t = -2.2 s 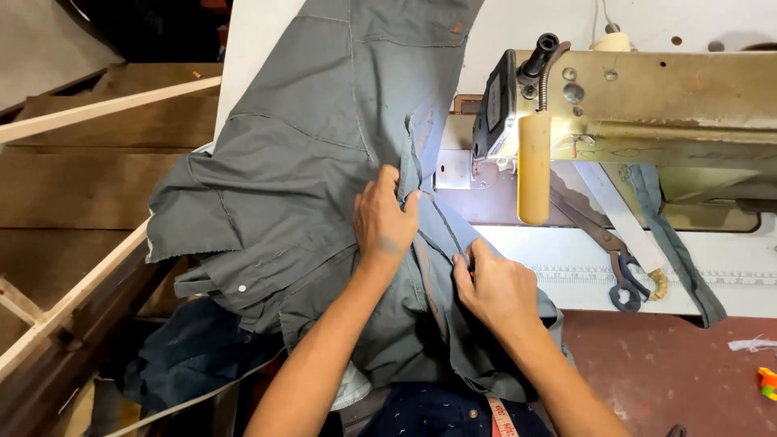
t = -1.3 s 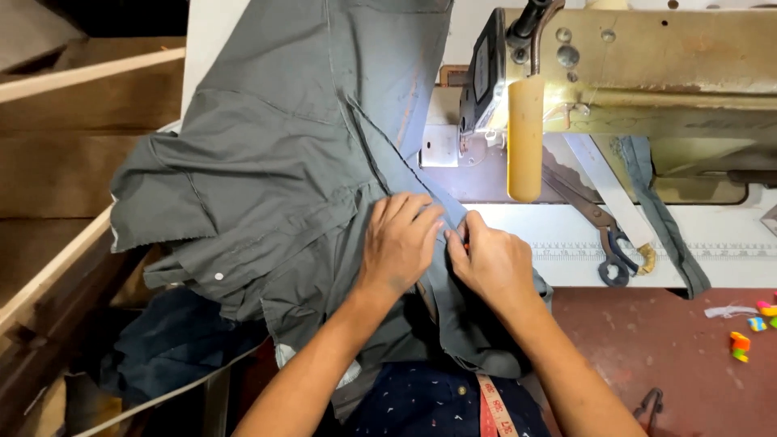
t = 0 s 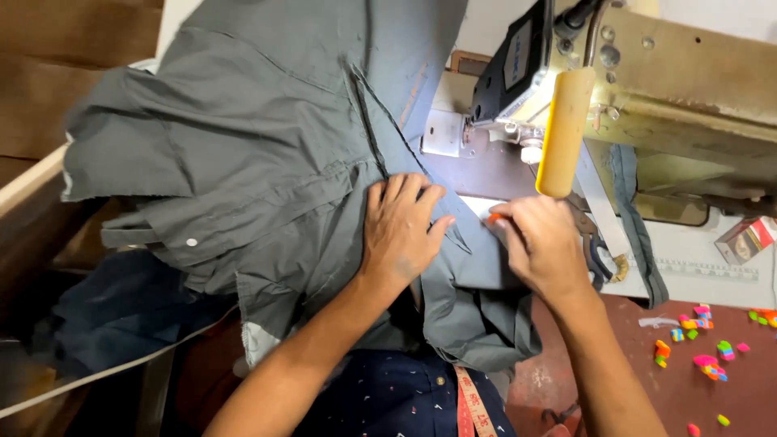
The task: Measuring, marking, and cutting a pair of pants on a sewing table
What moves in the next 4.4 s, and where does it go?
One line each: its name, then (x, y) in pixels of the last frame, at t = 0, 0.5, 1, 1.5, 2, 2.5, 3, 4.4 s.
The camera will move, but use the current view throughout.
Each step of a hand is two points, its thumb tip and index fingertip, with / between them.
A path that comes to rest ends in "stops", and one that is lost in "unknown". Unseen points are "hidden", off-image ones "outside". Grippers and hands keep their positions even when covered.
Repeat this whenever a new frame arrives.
gray pants: (310, 170) (301, 167) (305, 161) (312, 156) (311, 156) (282, 170) (275, 178) (306, 159)
tapered gray fabric scrap: (398, 158) (403, 159) (408, 145) (410, 146) (410, 148) (385, 171) (378, 178) (386, 177)
orange tailor's chalk: (494, 218) (464, 213) (435, 208) (408, 203) (406, 204) (420, 112) hidden (443, 236)
left hand: (449, 220)/(440, 197) (390, 131)/(361, 99) (401, 112)/(400, 78) (412, 95)/(417, 70) (424, 90)/(419, 71) (388, 134)/(379, 112) (388, 124)/(378, 103) (365, 86)/(364, 82)
right hand: (501, 218)/(493, 213) (439, 195)/(423, 166) (412, 201)/(408, 164) (410, 207)/(411, 161) (407, 211)/(409, 166) (420, 116)/(416, 103) (423, 145)/(421, 143) (390, 230)/(415, 227)

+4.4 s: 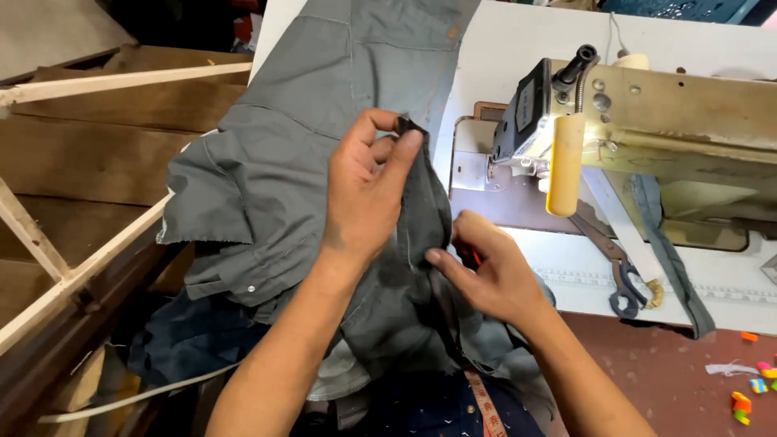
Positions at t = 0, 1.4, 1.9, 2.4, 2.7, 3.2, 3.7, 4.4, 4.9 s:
tapered gray fabric scrap: (425, 206) (489, 231) (493, 225) (498, 233) (499, 234) (497, 234) (489, 226) (584, 229) (645, 229)
orange tailor's chalk: (476, 257) (534, 365) hidden hidden hidden hidden hidden hidden hidden
metal ruler: (617, 218) (469, 298) (438, 262) (421, 269) (414, 273) (423, 278) (395, 260) (339, 210) (370, 207)
left hand: (408, 136)/(407, 133) (463, 283)/(466, 275) (438, 263)/(436, 245) (436, 259)/(452, 232) (436, 262)/(444, 234) (442, 262)/(448, 236) (413, 248)/(422, 221) (400, 183)/(363, 182) (395, 199)/(384, 177)
right hand: (429, 252)/(451, 250) (496, 361)/(504, 366) (491, 239)/(500, 224) (485, 243)/(505, 218) (483, 246)/(505, 217) (484, 247)/(505, 217) (493, 253)/(509, 220) (639, 225)/(649, 230) (425, 217)/(421, 185)

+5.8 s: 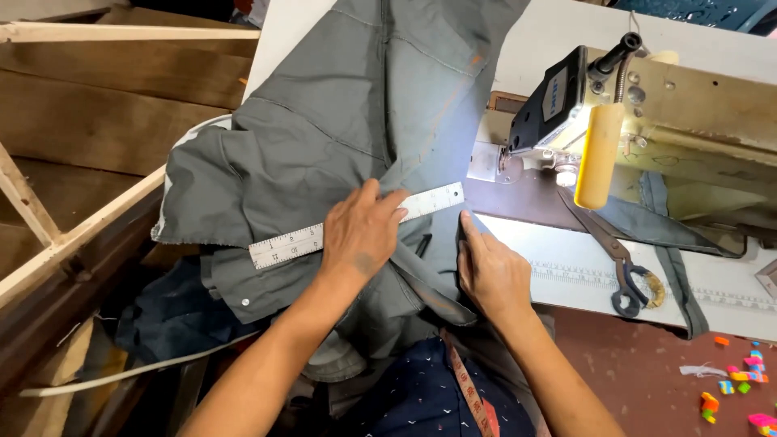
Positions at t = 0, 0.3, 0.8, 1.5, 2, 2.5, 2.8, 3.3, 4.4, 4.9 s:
orange tailor's chalk: hidden hidden (487, 240) (463, 202) (452, 201) (464, 214) (459, 242) (465, 253) (452, 203) (533, 232)
left hand: (405, 211)/(404, 200) (403, 211)/(402, 199) (402, 214)/(401, 201) (400, 214)/(401, 199) (398, 211)/(401, 200) (398, 213)/(397, 199) (395, 214)/(396, 200) (395, 217)/(397, 203) (391, 214)/(389, 199) (387, 209)/(387, 198)
right hand: (467, 245)/(462, 214) (466, 245)/(462, 216) (467, 241)/(467, 207) (462, 203)/(463, 197) (450, 201)/(455, 197) (453, 213)/(460, 209) (462, 237)/(458, 225) (469, 249)/(461, 238) (450, 203)/(453, 197) (534, 228)/(534, 224)

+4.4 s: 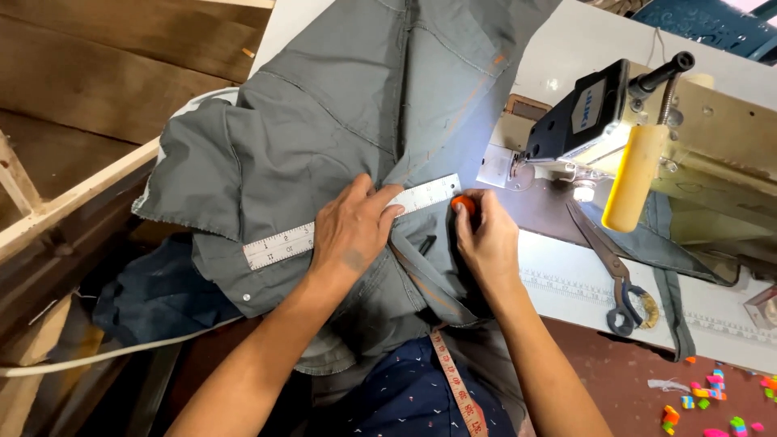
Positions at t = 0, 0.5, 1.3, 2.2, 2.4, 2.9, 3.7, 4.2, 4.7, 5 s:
gray pants: (346, 168) (346, 167) (346, 181) (332, 163) (324, 154) (326, 147) (320, 148) stops
orange tailor's chalk: (463, 204) (539, 242) (511, 258) (432, 274) (431, 273) (436, 273) (479, 148) (483, 143) (476, 152) (467, 157)
metal ruler: (352, 221) (350, 220) (421, 211) (430, 174) stops
left hand: (401, 210)/(400, 194) (398, 204)/(398, 193) (437, 176)/(434, 167) (448, 153)/(434, 142) (434, 189)/(453, 132) (427, 203)/(456, 143) (426, 207)/(455, 145) (426, 207)/(455, 148) (425, 204)/(452, 151) (428, 205)/(449, 151)
right hand: (460, 205)/(464, 199) (541, 238)/(541, 233) (521, 254)/(517, 251) (435, 284)/(436, 237) (433, 282)/(436, 234) (438, 283)/(436, 235) (476, 158)/(490, 135) (480, 153)/(492, 135) (474, 165)/(484, 147) (460, 167)/(471, 152)

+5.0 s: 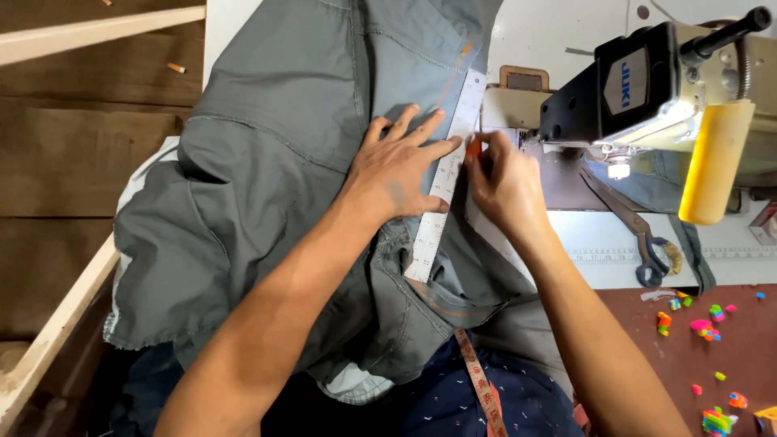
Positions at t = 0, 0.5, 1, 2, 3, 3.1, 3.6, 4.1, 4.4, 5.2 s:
gray pants: (316, 185) (314, 197) (320, 173) (382, 190) (378, 189) (376, 189) (372, 196) (365, 196) (362, 193) (358, 198)
orange tailor's chalk: (474, 148) (478, 245) (483, 223) (559, 321) (558, 260) (557, 266) (553, 246) (548, 246) (547, 248) (562, 283)
metal ruler: (446, 175) (444, 183) (461, 124) (497, 187) (555, 257) (554, 260) (556, 259) (547, 258) (545, 261) (537, 268)
left hand: (447, 210)/(454, 146) (445, 208)/(455, 145) (451, 159)/(455, 95) (482, 193)/(427, 138) (525, 267)/(470, 203) (524, 269)/(470, 203) (528, 269)/(464, 196) (525, 269)/(462, 199) (520, 260)/(461, 198) (504, 266)/(462, 200)
right hand: (470, 161)/(476, 140) (485, 251)/(475, 231) (500, 237)/(462, 207) (544, 324)/(512, 276) (535, 261)/(520, 233) (535, 266)/(518, 240) (533, 248)/(522, 224) (526, 247)/(516, 232) (524, 249)/(523, 243) (495, 215)/(490, 206)

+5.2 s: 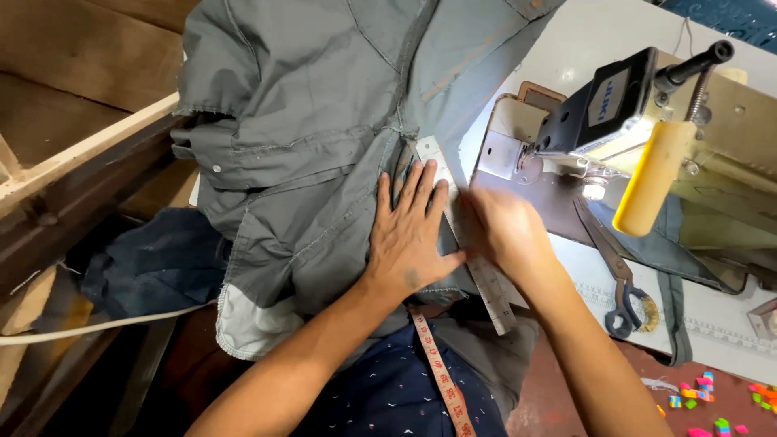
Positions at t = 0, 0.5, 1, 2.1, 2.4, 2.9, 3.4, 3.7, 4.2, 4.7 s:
gray pants: (346, 152) (349, 155) (349, 154) (345, 165) (343, 166) (340, 174) stops
orange tailor's chalk: (503, 280) (509, 303) (639, 368) (670, 266) stops
metal ruler: (464, 237) (477, 248) (588, 283) (646, 244) stops
large tailor's scissors: (619, 269) (619, 269) (619, 269) (617, 271) (602, 319) (507, 326) (502, 326) (503, 319) (502, 314) (490, 298)
left hand: (465, 260)/(444, 187) (474, 260)/(444, 183) (466, 279)/(454, 239) (472, 278)/(466, 297) (468, 281)/(470, 296) (468, 284)/(469, 296) (465, 283)/(469, 295) (469, 283)/(470, 294) (467, 282)/(468, 294) (463, 284)/(464, 300)
right hand: (474, 214)/(472, 204) (482, 306)/(508, 297) (605, 355)/(616, 361) (625, 321)/(633, 301) (614, 354)/(607, 338) (522, 362)/(521, 363) (514, 369)/(516, 366) (513, 359)/(516, 358) (508, 348)/(510, 346) (502, 333)/(502, 329)

